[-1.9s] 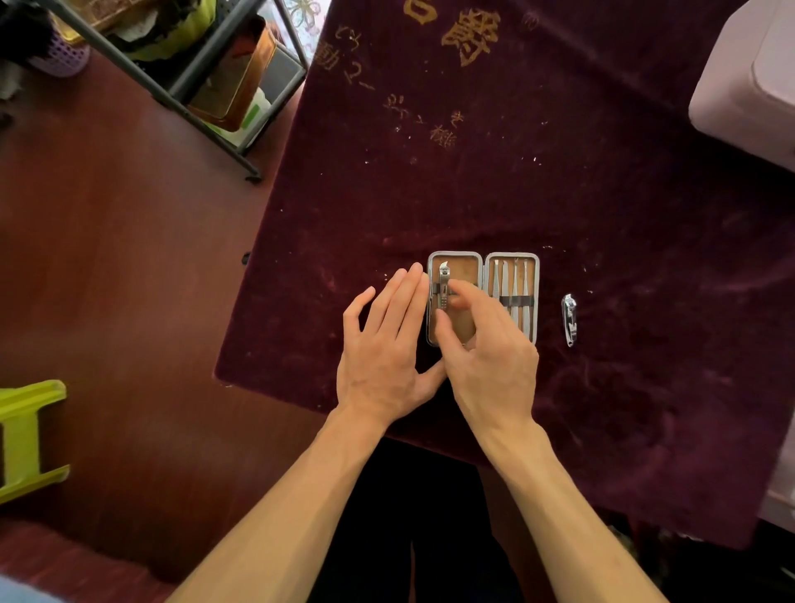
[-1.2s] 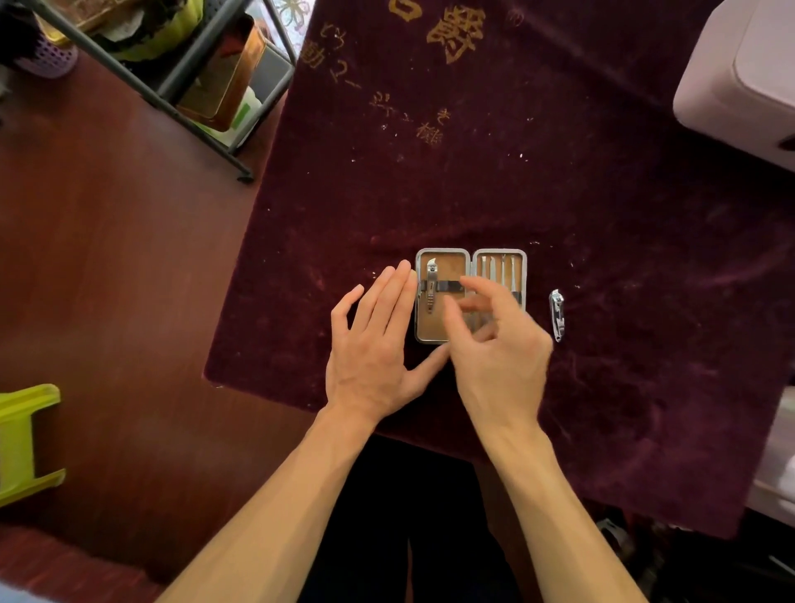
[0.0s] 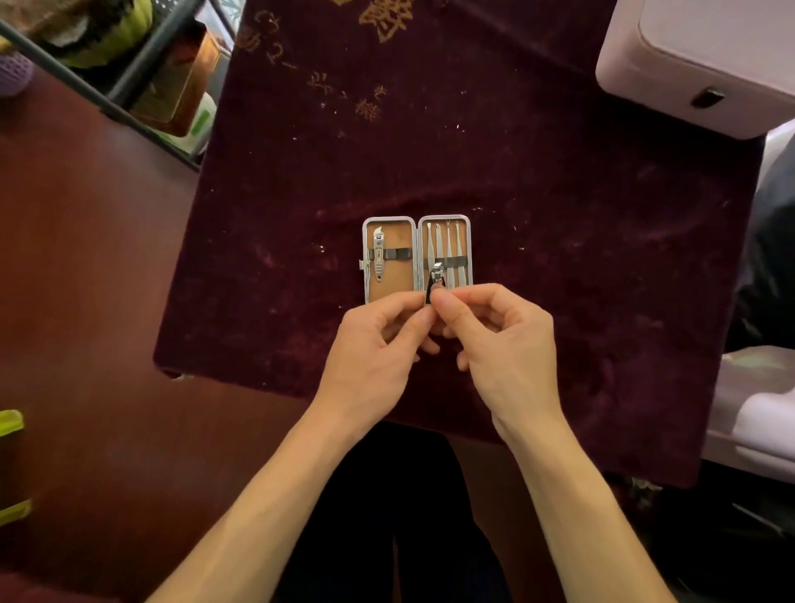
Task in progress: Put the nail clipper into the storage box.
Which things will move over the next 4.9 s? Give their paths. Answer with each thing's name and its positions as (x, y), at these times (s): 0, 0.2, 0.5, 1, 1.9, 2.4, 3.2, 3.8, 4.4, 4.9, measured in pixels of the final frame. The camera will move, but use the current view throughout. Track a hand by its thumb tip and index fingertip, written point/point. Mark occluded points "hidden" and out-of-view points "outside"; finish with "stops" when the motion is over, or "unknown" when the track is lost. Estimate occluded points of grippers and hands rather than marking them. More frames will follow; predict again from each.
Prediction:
silver nail clipper: (435, 282) (425, 287) (419, 298) (414, 281) (405, 207) (404, 219) (403, 248) (401, 244) (403, 248) (405, 254)
left hand: (429, 311)/(450, 301) (417, 313)/(435, 305) (418, 323)/(432, 319) (413, 310)/(429, 299) (403, 300)/(385, 248) (410, 302)/(397, 251) (407, 305)/(396, 256) (407, 303)/(394, 257) (408, 304)/(389, 260) (403, 310)/(386, 269)
right hand: (440, 296)/(443, 299) (432, 299)/(440, 282) (433, 281)/(422, 268) (421, 241)/(408, 229) (410, 164)/(394, 158) (408, 182)/(392, 178) (410, 209)/(397, 200) (405, 250)/(401, 233) (401, 276)/(401, 250) (406, 297)/(399, 272)

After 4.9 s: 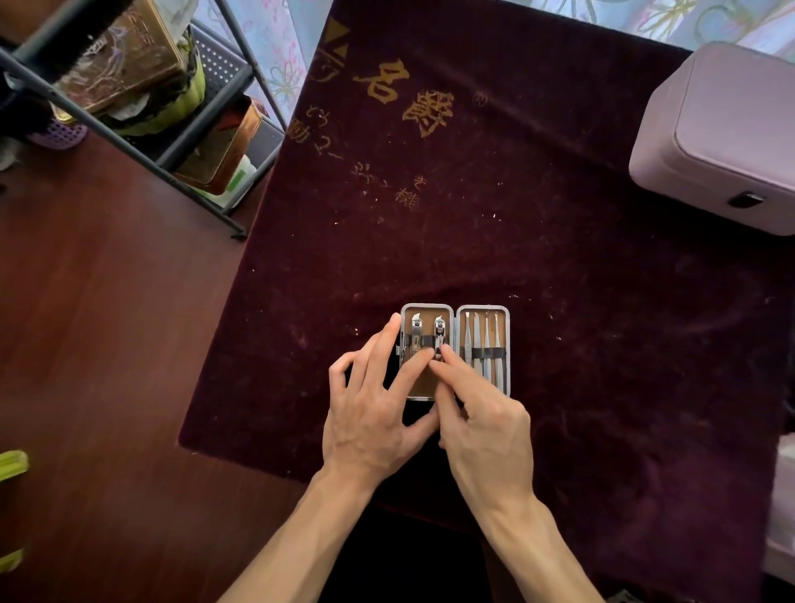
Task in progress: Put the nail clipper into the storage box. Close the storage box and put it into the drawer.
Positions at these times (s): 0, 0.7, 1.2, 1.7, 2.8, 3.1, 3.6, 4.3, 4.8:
brown manicure storage case: (455, 351) (455, 351) (455, 351) (455, 351) (455, 351) (455, 351) (457, 352) (465, 353) (478, 356)
left hand: (436, 398)/(419, 352) (436, 398)/(425, 353) (424, 398)/(424, 360) (423, 400)/(420, 372) (423, 397)/(422, 358) (443, 396)/(420, 345) (410, 354)/(395, 318) (416, 348)/(423, 327) (457, 362)/(453, 317)
right hand: (441, 386)/(434, 360) (439, 374)/(451, 338) (435, 366)/(465, 330) (427, 362)/(462, 328) (425, 358)/(462, 327) (446, 379)/(484, 341) (490, 364)/(511, 335) (515, 359)/(514, 337) (476, 384)/(484, 332)

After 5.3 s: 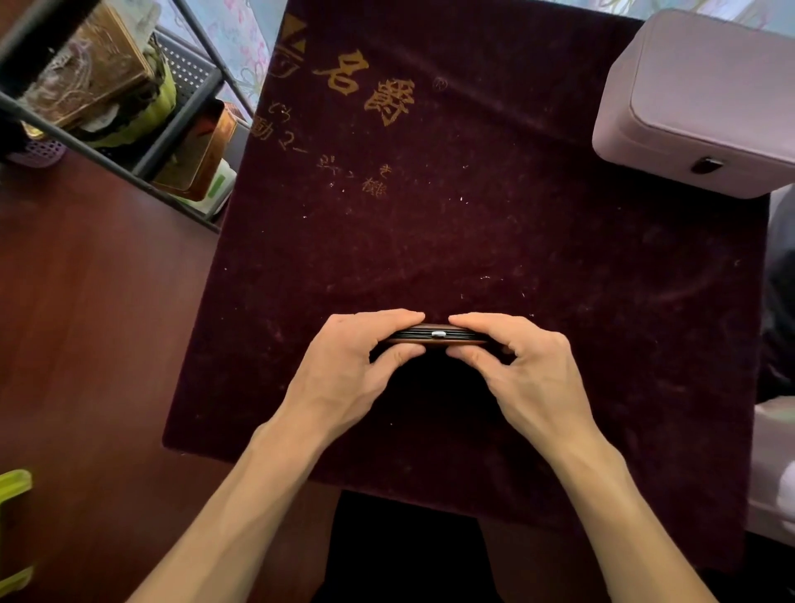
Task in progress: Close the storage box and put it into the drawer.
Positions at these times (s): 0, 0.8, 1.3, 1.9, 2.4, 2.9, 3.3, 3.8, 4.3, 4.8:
brown manicure storage case: (437, 336) (418, 347) outside hidden hidden hidden hidden hidden hidden hidden
left hand: (417, 348)/(420, 310) (405, 354)/(406, 321) outside outside outside outside outside outside outside outside
right hand: (455, 351)/(454, 315) (423, 354)/(421, 329) outside unknown

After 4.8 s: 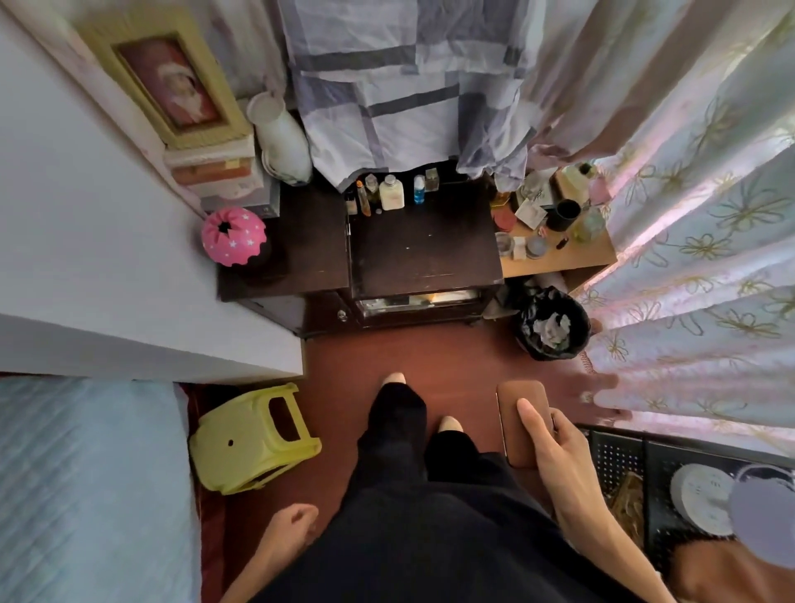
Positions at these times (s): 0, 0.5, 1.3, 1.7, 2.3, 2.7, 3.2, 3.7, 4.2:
brown manicure storage case: (523, 423) (477, 346) (460, 310) (450, 334) (449, 344) (450, 345) (447, 330) (426, 334) (425, 336)
dark wooden drawer: (420, 317) (420, 317) (420, 317) (420, 317) (425, 318) (423, 320) (425, 337) stops
left hand: (309, 524)/(311, 525) (339, 343)/(345, 347) (414, 323)/(417, 324) (410, 329)/(413, 326) (412, 324)/(415, 321) (412, 329)/(416, 327) (415, 353)/(418, 350) (407, 351)/(418, 351) (406, 352)/(416, 351)
right hand: (523, 405)/(515, 423) (477, 331)/(471, 352) (458, 303)/(456, 313) (449, 327)/(449, 338) (449, 339)/(449, 349) (452, 341)/(450, 348) (449, 331)/(452, 326) (427, 329)/(424, 328) (427, 330)/(428, 326)

